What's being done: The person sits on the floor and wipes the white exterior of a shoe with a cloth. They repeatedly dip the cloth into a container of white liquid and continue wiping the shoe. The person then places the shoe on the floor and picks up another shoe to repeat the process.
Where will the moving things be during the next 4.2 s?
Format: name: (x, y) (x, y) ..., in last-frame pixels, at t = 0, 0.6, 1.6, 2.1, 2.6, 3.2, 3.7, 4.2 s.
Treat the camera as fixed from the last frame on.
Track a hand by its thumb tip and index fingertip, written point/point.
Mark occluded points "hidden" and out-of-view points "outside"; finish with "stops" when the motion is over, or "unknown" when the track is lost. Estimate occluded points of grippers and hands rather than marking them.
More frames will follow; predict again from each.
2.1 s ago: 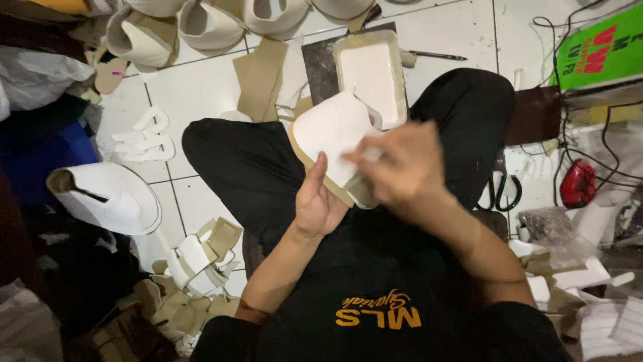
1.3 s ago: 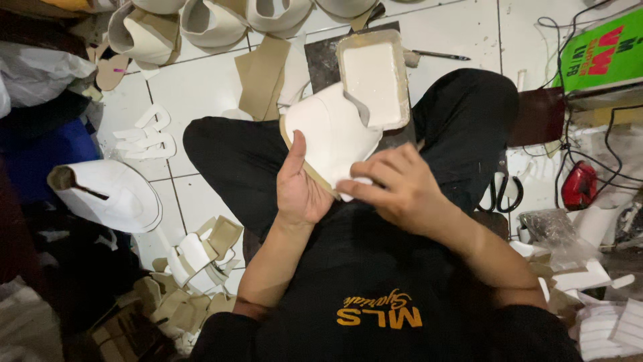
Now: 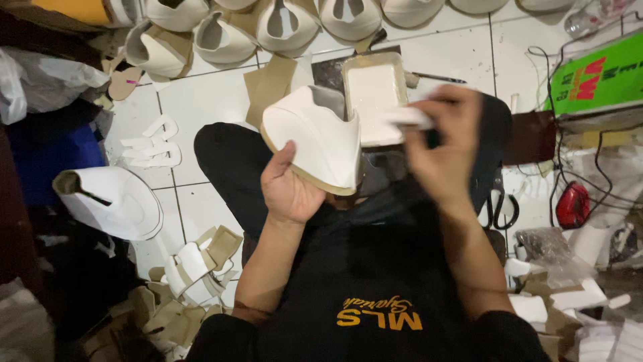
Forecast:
white shoe upper with tan lining: (313, 136) (327, 107) outside outside hidden hidden hidden hidden
small white cloth: (410, 119) (382, 131) hidden outside (356, 153) (372, 162) (388, 162) (390, 162)
left hand: (291, 154)/(304, 123) (363, 166)/(355, 133) (239, 92)/(250, 94) (251, 97)/(241, 89) (279, 99)/(280, 81) (207, 160)/(203, 151) (147, 198)/(100, 231) (121, 205)/(93, 228)
right hand: (405, 129)/(407, 121) (388, 147)/(382, 129) outside (257, 7)/outside (367, 159)/(360, 151) (380, 172)/(377, 161) (396, 172)/(395, 161) (396, 174)/(394, 161)

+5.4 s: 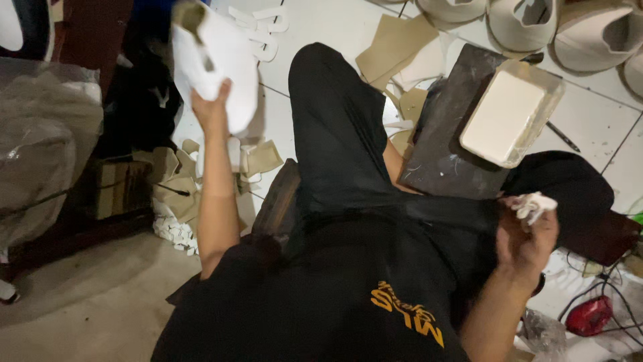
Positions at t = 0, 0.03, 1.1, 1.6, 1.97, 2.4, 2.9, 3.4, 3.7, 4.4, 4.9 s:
small white cloth: (533, 206) (536, 204) (576, 106) (556, 101) stops
stack of white shoe uppers: (213, 62) (203, 56) (216, 40) stops
white shoe upper with tan lining: outside outside outside outside outside outside outside outside (230, 3) (251, 104) (241, 89)
left hand: (229, 78)/(192, 79) (220, 74)/(186, 72) (409, 56)/(416, 52) (391, 62)/(407, 79) (492, 101)/(489, 67) (536, 94)/(526, 119) outside outside (228, 41)/(219, 34) (258, 143)/(250, 138) (346, 4)/outside
right hand: (529, 223)/(532, 210) (534, 222)/(537, 211) (578, 109)/(593, 109) (546, 110)/(551, 106) (583, 115)/(576, 117) (484, 123)/(488, 113) (463, 149)/(475, 123) (528, 182)/(535, 169) (507, 177)/(510, 166) (508, 191)/(510, 182) (506, 177)/(503, 168)

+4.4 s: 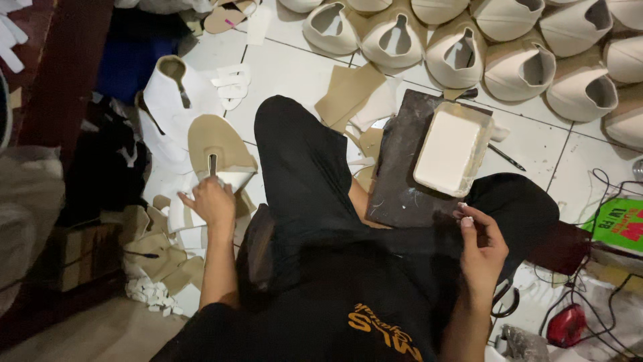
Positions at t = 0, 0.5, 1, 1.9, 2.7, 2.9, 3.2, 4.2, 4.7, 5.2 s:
white shoe upper with tan lining: (221, 156) (209, 144) (209, 144) (340, 157) (396, 167) (404, 189) (407, 173) (402, 150) (423, 158) (309, 109)
left hand: (229, 192)/(222, 189) (299, 65)/(296, 41) (284, 35)/(277, 16) (319, 137)/(335, 126) (400, 146)/(412, 122) (395, 149)/(406, 147) (387, 126)/(408, 128) (364, 139)/(370, 126) (362, 137)/(391, 140) (270, 124)/(282, 118)
right hand: (465, 222)/(466, 214) (459, 211)/(456, 202) (458, 211)/(456, 204) (367, 210)/(426, 125) (415, 216)/(403, 207) (467, 190)/(450, 194) (495, 160)/(460, 137) (498, 159)/(475, 147) (487, 179)/(462, 149) (375, 164)/(361, 148)

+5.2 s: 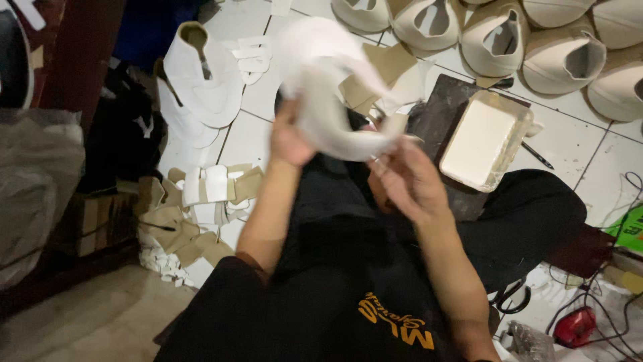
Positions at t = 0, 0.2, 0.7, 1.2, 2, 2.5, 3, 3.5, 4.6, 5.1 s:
white shoe upper with tan lining: (337, 88) (248, 85) (261, 123) stops
white shoe upper with tan lining: outside outside outside outside (459, 154) (411, 194) (459, 176) (447, 174) (397, 137) (281, 80)
left hand: (293, 103)/(305, 97) (217, 98)/(221, 94) (253, 60)/(243, 53) outside (408, 188)/(433, 91) (433, 147)/(448, 136) (424, 163)/(438, 162) (403, 172)/(418, 164) (354, 103)/(381, 105) (236, 70)/(249, 72)
right hand: (405, 151)/(391, 134) (393, 171)/(386, 151) (430, 175)/(424, 168) (452, 190)/(446, 185) (513, 178)/(546, 137) (454, 223)/(449, 209) (548, 181)/(525, 164) (549, 210)/(535, 176) (460, 207)/(436, 200) (374, 184)/(355, 149)

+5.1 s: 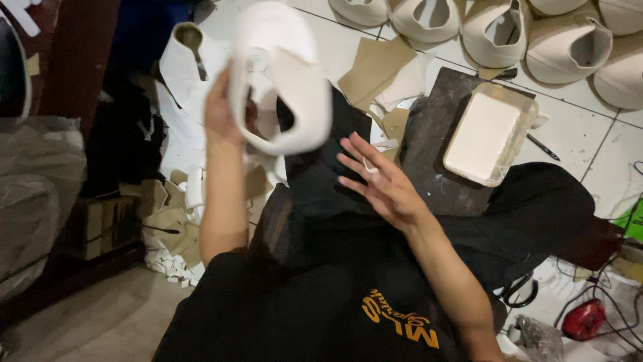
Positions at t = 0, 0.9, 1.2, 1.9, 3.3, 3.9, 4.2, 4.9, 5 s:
white shoe upper with tan lining: (279, 78) (228, 153) stops
white shoe upper with tan lining: outside outside outside outside (434, 193) (450, 185) (409, 218) (298, 90) (259, 74)
left hand: (233, 68)/(247, 71) (218, 6)/(213, 1) outside outside (420, 172)/(441, 138) (408, 186)/(414, 180) (386, 190)/(396, 185) (242, 84)/(258, 76) (216, 78)/(225, 73)
right hand: (376, 183)/(356, 147) (443, 197)/(434, 198) (440, 197)/(420, 216) (438, 138)/(402, 116) (454, 226)/(449, 213) (539, 204)/(509, 180) (502, 215)/(462, 197) (354, 196)/(337, 159) (341, 199)/(328, 164)

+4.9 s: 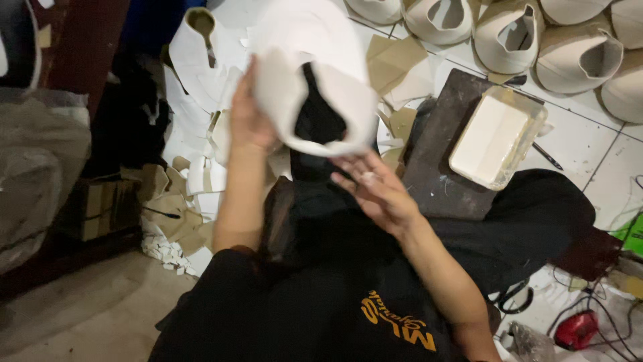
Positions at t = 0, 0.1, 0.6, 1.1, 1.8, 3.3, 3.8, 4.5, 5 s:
white shoe upper with tan lining: (313, 78) (276, 61) (274, 106) (274, 106) (274, 106) (274, 106) (274, 106) (274, 106) hidden
white shoe upper with tan lining: (376, 8) (376, 8) (376, 8) outside (443, 126) (496, 163) (432, 151) (236, 119) hidden
left hand: (257, 70)/(273, 63) (231, 63)/(240, 59) (283, 17)/outside outside (433, 132)/(444, 87) (382, 121)/(431, 137) (383, 123)/(397, 123) (225, 72)/(206, 59) outside
right hand: (365, 186)/(349, 150) (351, 189)/(339, 154) (444, 187)/(434, 188) (471, 180)/(468, 166) (482, 182)/(483, 167) (559, 258)/(538, 186) (504, 223)/(477, 188) (390, 193)/(381, 175) (451, 181)/(439, 174)

